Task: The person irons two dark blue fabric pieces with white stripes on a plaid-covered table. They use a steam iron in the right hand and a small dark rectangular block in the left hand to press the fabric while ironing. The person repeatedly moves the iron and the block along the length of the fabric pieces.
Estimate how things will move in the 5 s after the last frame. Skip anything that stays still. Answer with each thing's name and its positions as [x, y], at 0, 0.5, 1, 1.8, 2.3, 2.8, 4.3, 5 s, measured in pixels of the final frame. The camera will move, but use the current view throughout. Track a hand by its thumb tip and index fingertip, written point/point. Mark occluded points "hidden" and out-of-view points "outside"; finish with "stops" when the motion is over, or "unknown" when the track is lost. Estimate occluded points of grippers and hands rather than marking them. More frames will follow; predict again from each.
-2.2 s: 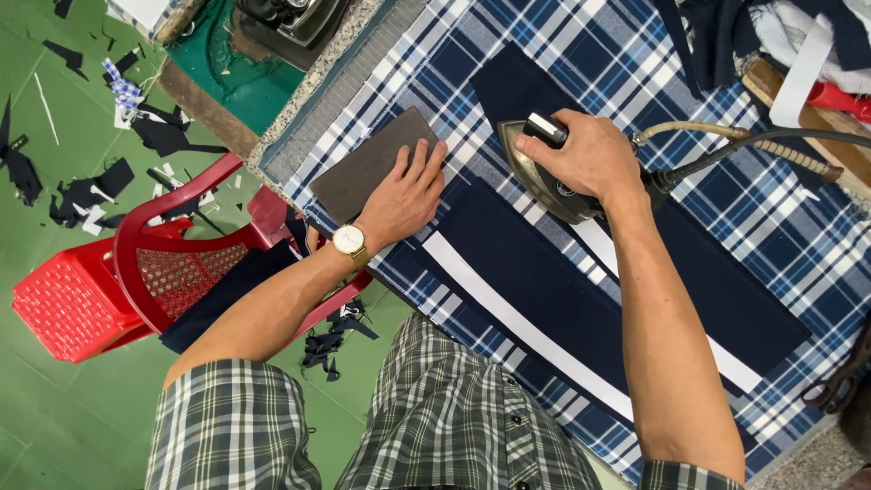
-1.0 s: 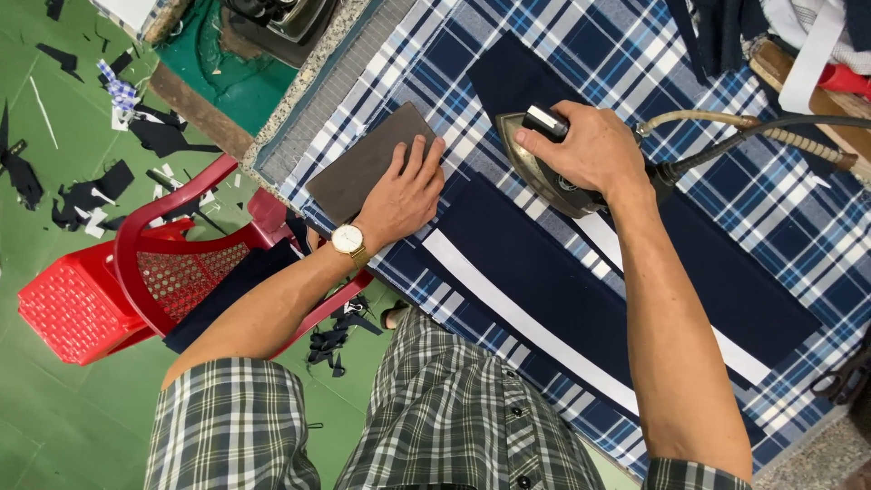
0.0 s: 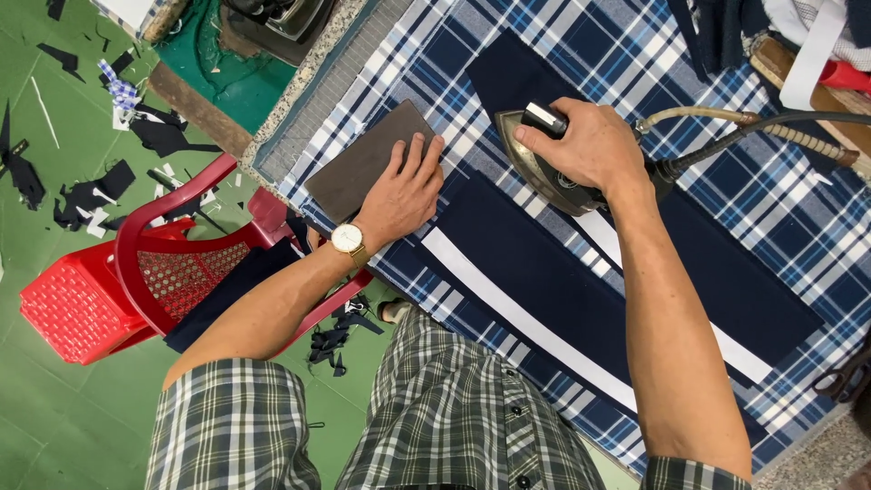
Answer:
steam iron: [563, 161] [563, 160] [568, 160] [612, 210] [723, 316] [694, 284] [802, 374] [668, 251]
dark rectangular pressing block: [370, 162] [371, 161] [373, 161] [421, 157] [570, 179] [514, 122] [519, 130] [517, 129]
left hand: [436, 192]/[438, 163] [436, 192]/[437, 163] [441, 195]/[445, 162] [421, 191]/[405, 127] [543, 203]/[590, 159] [489, 146]/[534, 97] [503, 156]/[542, 103] [498, 155]/[539, 100]
right hand: [515, 130]/[548, 125] [514, 129]/[548, 124] [511, 131]/[547, 119] [563, 181]/[582, 182] [676, 293]/[694, 309] [632, 258]/[646, 260] [746, 357]/[743, 329] [620, 246]/[632, 250]

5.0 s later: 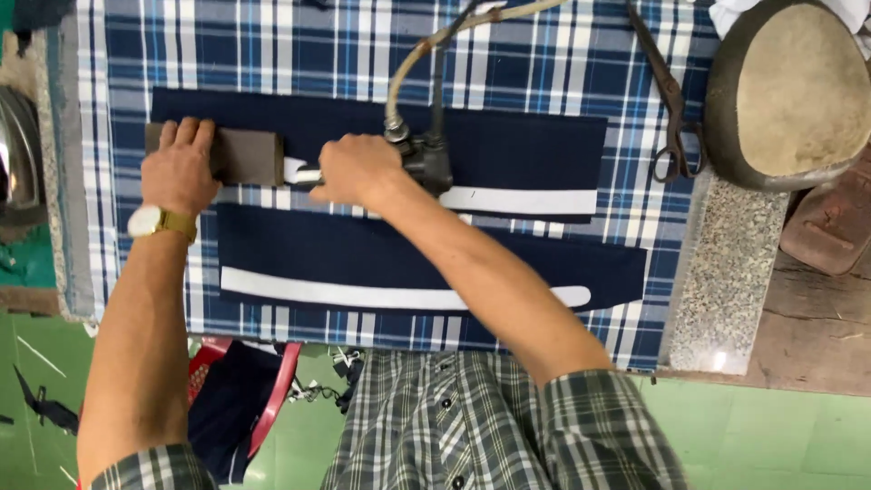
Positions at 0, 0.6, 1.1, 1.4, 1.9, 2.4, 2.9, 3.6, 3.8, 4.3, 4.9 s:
steam iron: [374, 167] [515, 264] [285, 300] [216, 279] [354, 305] [587, 326] [597, 315] [610, 326] [521, 326] [472, 312] [637, 303]
dark rectangular pressing block: [215, 155] [219, 156] [222, 154] [224, 154] [208, 151] [288, 286] [448, 301] [364, 300] [289, 297] stops
left hand: [221, 184]/[210, 122] [214, 169]/[211, 124] [225, 173]/[211, 118] [224, 175]/[213, 120] [219, 185]/[207, 123] [286, 312]/[284, 258] [447, 328]/[450, 276] [358, 327]/[367, 273] [296, 323]/[283, 270] [291, 320]/[281, 266] [288, 327]/[279, 271]
right hand: [318, 194]/[343, 188] [484, 241]/[523, 257] [221, 329]/[252, 296] [146, 312]/[187, 289] [285, 336]/[314, 311] [537, 332]/[563, 337] [556, 321]/[585, 326] [551, 344]/[578, 337] [455, 358]/[460, 318] [409, 354]/[444, 343] [586, 331]/[613, 316]

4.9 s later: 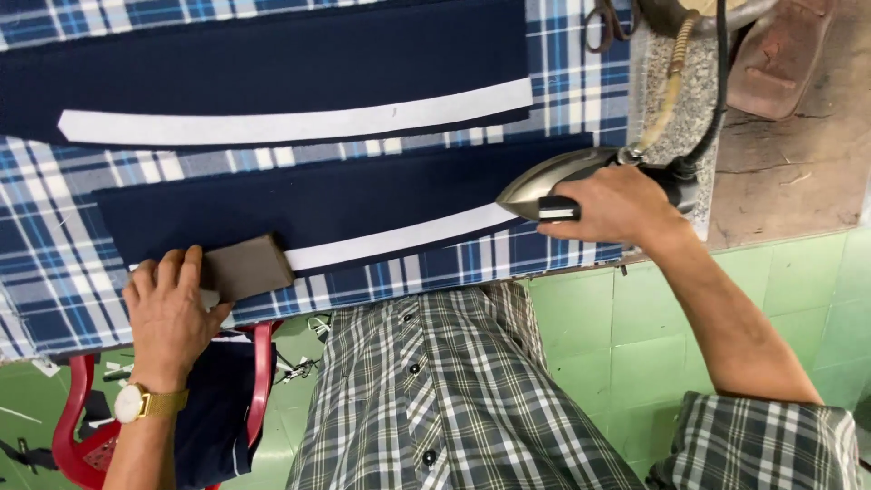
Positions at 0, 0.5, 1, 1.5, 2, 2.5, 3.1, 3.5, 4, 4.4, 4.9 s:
steam iron: [588, 188] [417, 237] [295, 264] [454, 230] [580, 195] [509, 214] [361, 242] [419, 232] [624, 171] [522, 211] [304, 246]
dark rectangular pressing block: [218, 275] [216, 275] [148, 288] [144, 291] [122, 293] [124, 294] [212, 266] [227, 264] [218, 264] [211, 270] [146, 214]
left hand: [229, 308]/[194, 250] [223, 307]/[195, 250] [157, 321]/[120, 265] [158, 322]/[120, 265] [140, 325]/[103, 269] [145, 319]/[107, 267] [227, 298]/[194, 239] [236, 301]/[205, 240] [229, 300]/[197, 241] [226, 299]/[192, 244] [171, 246]/[117, 188]
right hand: [541, 230]/[567, 208] [351, 300]/[386, 273] [211, 339]/[258, 302] [398, 277]/[425, 268] [534, 235]/[558, 211] [469, 258]/[486, 226] [291, 298]/[326, 265] [354, 239]/[389, 234] [630, 121]/[649, 140] [486, 223]/[508, 204] [236, 296]/[260, 260]

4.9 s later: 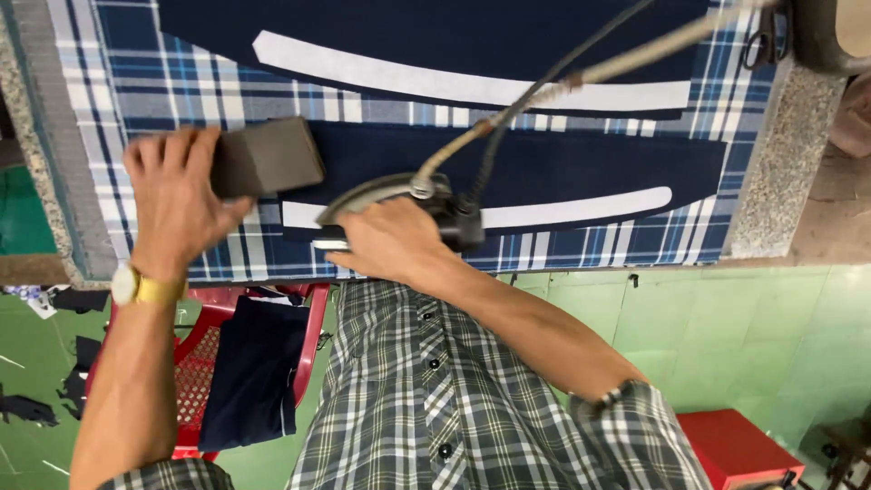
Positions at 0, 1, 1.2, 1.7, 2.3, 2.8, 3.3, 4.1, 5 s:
steam iron: [397, 218] [679, 185] [651, 193] [342, 233] [377, 228] [669, 205] [672, 201] [299, 227] [632, 209]
dark rectangular pressing block: [237, 162] [219, 153] [200, 156] [192, 159] [241, 146] [251, 147] [233, 150] [212, 162] [358, 216]
left hand: [254, 198]/[215, 130] [230, 196]/[193, 125] [216, 197]/[179, 134] [217, 200]/[174, 131] [262, 188]/[228, 118] [266, 192]/[234, 114] [250, 191]/[213, 119] [233, 200]/[198, 131] [361, 251]/[356, 187]
right hand: [328, 259]/[349, 225] [659, 182]/[682, 168] [631, 207]/[653, 182] [274, 272]/[315, 246] [303, 277]/[341, 249] [618, 213]/[651, 213] [642, 221]/[669, 191] [221, 269]/[263, 231] [592, 206]/[618, 196]

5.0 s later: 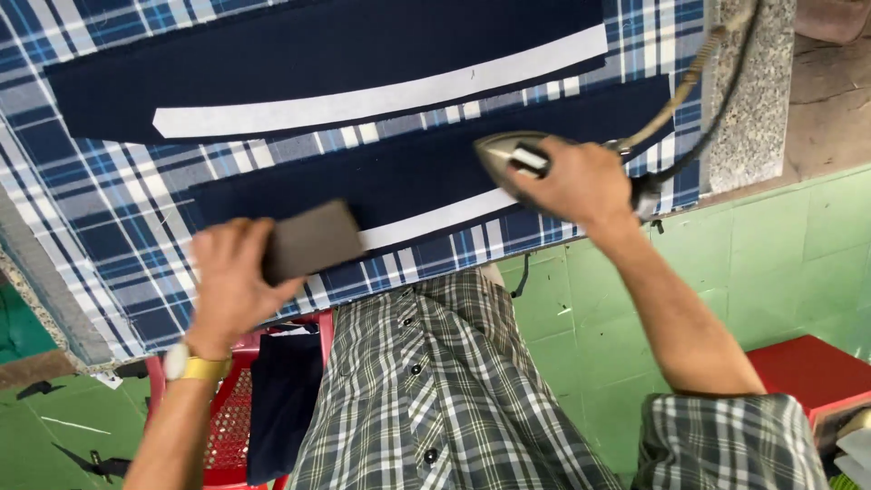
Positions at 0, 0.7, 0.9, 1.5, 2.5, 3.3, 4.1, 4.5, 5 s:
steam iron: [551, 174] [579, 158] [531, 184] [434, 233] [490, 198] [401, 224] [568, 146] [448, 204] [344, 255]
dark rectangular pressing block: [286, 249] [352, 241] [271, 267] [234, 279] [221, 285] [225, 279] [221, 282] [215, 282] [206, 284]
left hand: [301, 280]/[273, 223] [359, 271]/[346, 213] [277, 298]/[259, 242] [252, 313]/[218, 253] [237, 313]/[205, 260] [241, 311]/[202, 256] [237, 314]/[199, 260] [236, 307]/[197, 258] [227, 308]/[189, 257]
right hand: [507, 182]/[537, 164] [550, 156]/[574, 147] [484, 221]/[507, 204] [375, 257]/[423, 236] [450, 213]/[469, 185] [352, 244]/[397, 231] [552, 115]/[581, 130] [402, 250]/[429, 211] [291, 312]/[322, 275]

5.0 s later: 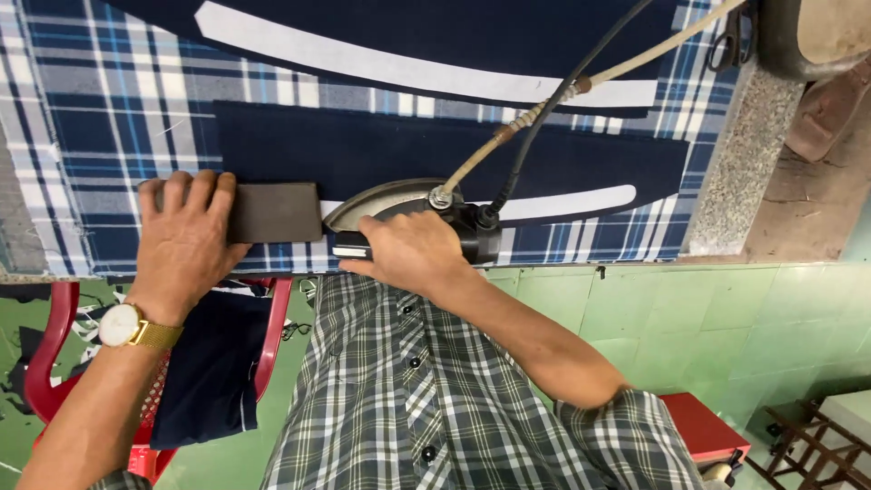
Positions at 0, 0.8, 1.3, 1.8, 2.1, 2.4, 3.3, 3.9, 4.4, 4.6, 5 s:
steam iron: [411, 222] [573, 198] [481, 223] [175, 256] [173, 282] [264, 290] [630, 248] [339, 247] [188, 243] [310, 244] [557, 225]
dark rectangular pressing block: [238, 212] [133, 232] [94, 202] [102, 157] [102, 157] [102, 157] [102, 157] [102, 157] [102, 157] [122, 132] [296, 176]
left hand: [250, 246]/[228, 177] [148, 262]/[120, 195] [135, 233]/[54, 200] [24, 280]/outside [44, 267]/outside [51, 264]/outside [77, 265]/[28, 247] [48, 276]/outside [16, 228]/outside [173, 177]/[34, 129] [313, 233]/[276, 154]
right hand: [342, 268]/[378, 236] [558, 203]/[588, 183] [430, 257]/[466, 234] [120, 299]/[175, 259] [115, 309]/[177, 275] [217, 317]/[259, 278] [618, 247]/[649, 256] [282, 281]/[323, 242] [94, 292]/[160, 257] [225, 293]/[280, 262] [505, 251]/[526, 237]

